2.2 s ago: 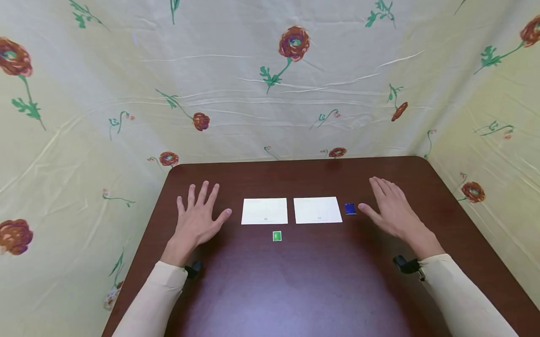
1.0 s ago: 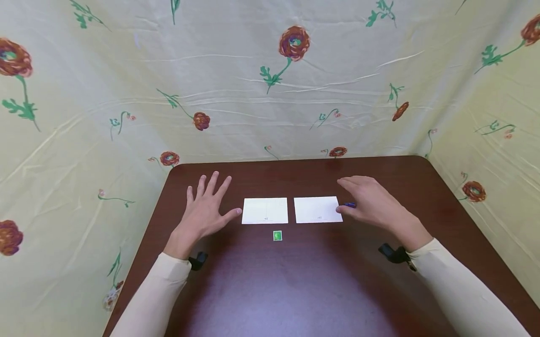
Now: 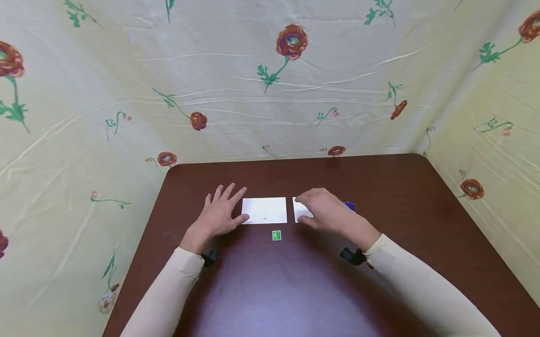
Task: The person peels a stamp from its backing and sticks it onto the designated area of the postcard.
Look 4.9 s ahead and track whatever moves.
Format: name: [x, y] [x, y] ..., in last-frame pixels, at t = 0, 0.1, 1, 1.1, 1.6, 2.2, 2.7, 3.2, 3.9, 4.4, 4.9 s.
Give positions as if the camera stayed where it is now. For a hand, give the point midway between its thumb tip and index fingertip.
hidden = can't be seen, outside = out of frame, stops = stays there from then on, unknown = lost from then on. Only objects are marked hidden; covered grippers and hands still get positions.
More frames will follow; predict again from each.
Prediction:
green stamp: [277, 235] [277, 235] [277, 235] [277, 235] [276, 235] [277, 233] [276, 235] [274, 232] [270, 225] [270, 220] [267, 221]
right hand: [289, 210] [287, 212] [273, 228] [272, 230] [272, 233] [272, 232] [272, 230] [271, 227] [267, 219] stops

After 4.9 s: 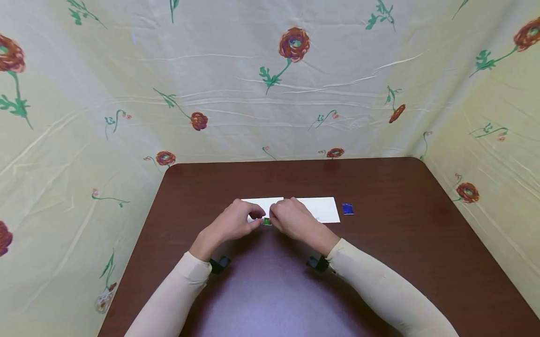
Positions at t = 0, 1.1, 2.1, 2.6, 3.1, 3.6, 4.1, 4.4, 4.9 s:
small white backing paper: hidden hidden hidden hidden hidden [270, 222] [274, 234] [276, 244] [275, 246]
right hand: [267, 217] [264, 220] [261, 220] [260, 221] [261, 221] [266, 220] [272, 232] [273, 240] [273, 237]

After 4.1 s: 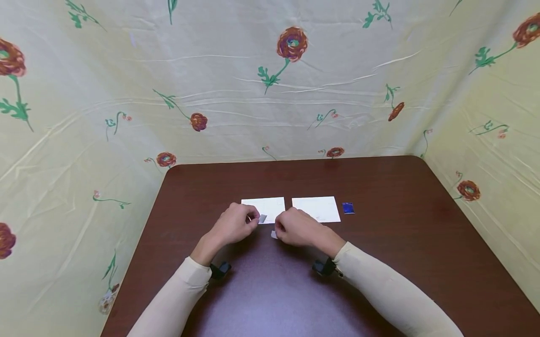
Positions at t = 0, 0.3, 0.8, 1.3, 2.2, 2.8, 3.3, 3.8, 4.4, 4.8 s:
green stamp: [262, 219] [262, 219] [263, 220] [263, 221] [265, 222] [265, 223] [269, 220] [271, 215] [273, 201] [275, 195]
small white backing paper: [273, 234] [276, 243] stops
left hand: [249, 220] [250, 221] [250, 222] [252, 222] [254, 224] [257, 224] [258, 219] [260, 213] [261, 198] [263, 191]
right hand: [272, 232] [273, 240] [272, 237] [262, 224] [261, 223] [261, 222] [266, 219] [268, 213] [270, 199] [272, 192]

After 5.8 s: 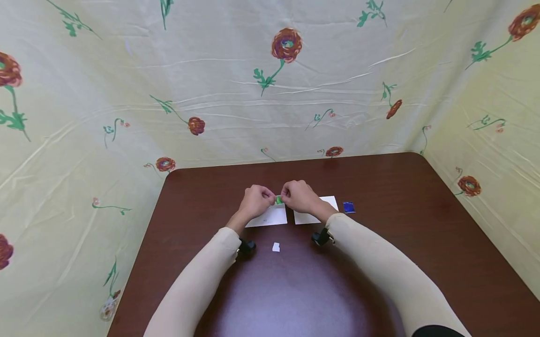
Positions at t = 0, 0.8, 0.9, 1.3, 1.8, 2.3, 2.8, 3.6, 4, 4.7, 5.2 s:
right hand: [275, 198] [277, 203] [277, 203] [277, 203] [276, 203] [274, 203] [274, 205] [274, 205] [274, 205] [279, 198] [297, 188]

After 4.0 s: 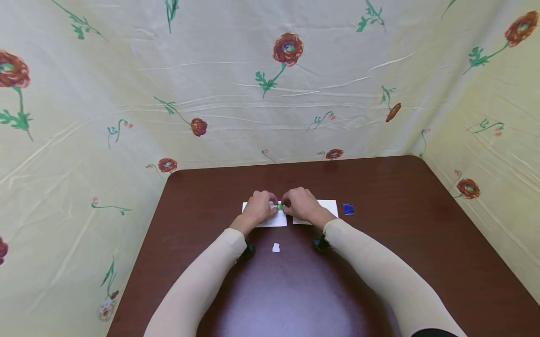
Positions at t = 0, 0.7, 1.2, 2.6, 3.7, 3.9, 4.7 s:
left hand: [269, 206] [266, 202] [265, 190] [292, 207] stops
right hand: [274, 206] [280, 199] [297, 189] [337, 201] [340, 207] stops

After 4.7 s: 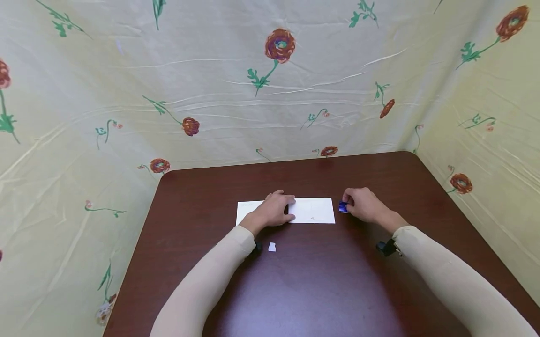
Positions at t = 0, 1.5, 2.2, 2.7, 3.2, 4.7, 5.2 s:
blue stamp: [343, 208] [323, 209] [313, 214] [311, 215] [310, 216] [306, 215] [305, 217]
left hand: [287, 208] [296, 201] [303, 212] [300, 214] [298, 211] stops
right hand: [337, 204] [317, 206] [306, 211] [306, 209] [302, 217] stops

